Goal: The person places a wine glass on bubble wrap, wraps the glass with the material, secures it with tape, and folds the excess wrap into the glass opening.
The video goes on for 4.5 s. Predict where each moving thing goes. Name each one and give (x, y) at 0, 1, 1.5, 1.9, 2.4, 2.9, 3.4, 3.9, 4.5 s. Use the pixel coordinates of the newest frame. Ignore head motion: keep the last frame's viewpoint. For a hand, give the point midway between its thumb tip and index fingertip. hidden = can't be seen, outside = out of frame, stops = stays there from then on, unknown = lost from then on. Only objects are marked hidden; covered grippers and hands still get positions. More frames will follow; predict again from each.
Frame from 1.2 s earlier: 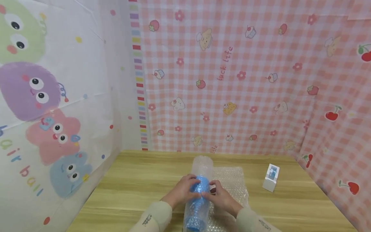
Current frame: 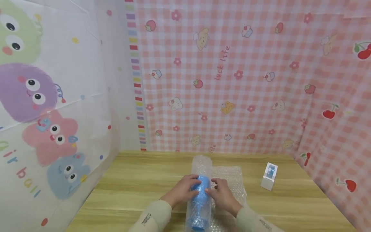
clear bubble wrap sheet: (212, 197) (209, 197) (211, 196) (210, 196) (209, 196) (210, 195) (204, 196) stops

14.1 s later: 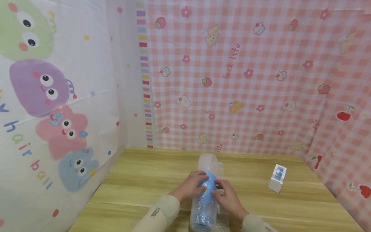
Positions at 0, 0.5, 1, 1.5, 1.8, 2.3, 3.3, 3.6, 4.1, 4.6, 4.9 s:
blue wine glass: (206, 198) (205, 198) (206, 198) (207, 199) (207, 199) (207, 199) (206, 199) (205, 198) (211, 198) stops
right hand: (210, 183) (210, 183) (211, 184) (213, 184) (212, 183) (213, 184) (215, 194) (212, 188) (216, 180) (212, 183) (209, 181)

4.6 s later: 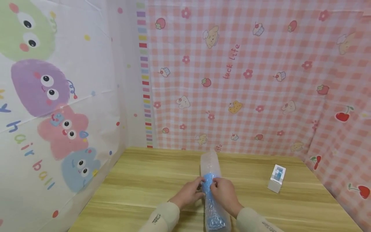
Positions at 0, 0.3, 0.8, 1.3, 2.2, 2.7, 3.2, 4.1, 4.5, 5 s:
right hand: (211, 183) (209, 181) (208, 181) (210, 181) (210, 181) (210, 182) (210, 181) (248, 165) (274, 165) unknown

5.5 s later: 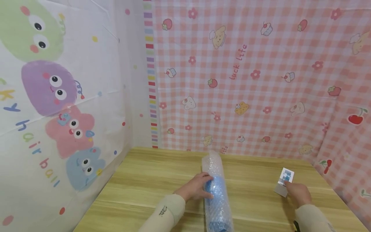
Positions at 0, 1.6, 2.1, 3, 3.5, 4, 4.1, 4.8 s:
white tape dispenser: (284, 182) (282, 188) (285, 188) (289, 188) stops
piece of clear tape: hidden hidden hidden (257, 184) (232, 176) (220, 184) (219, 185) hidden
right hand: (283, 182) (282, 170) unknown

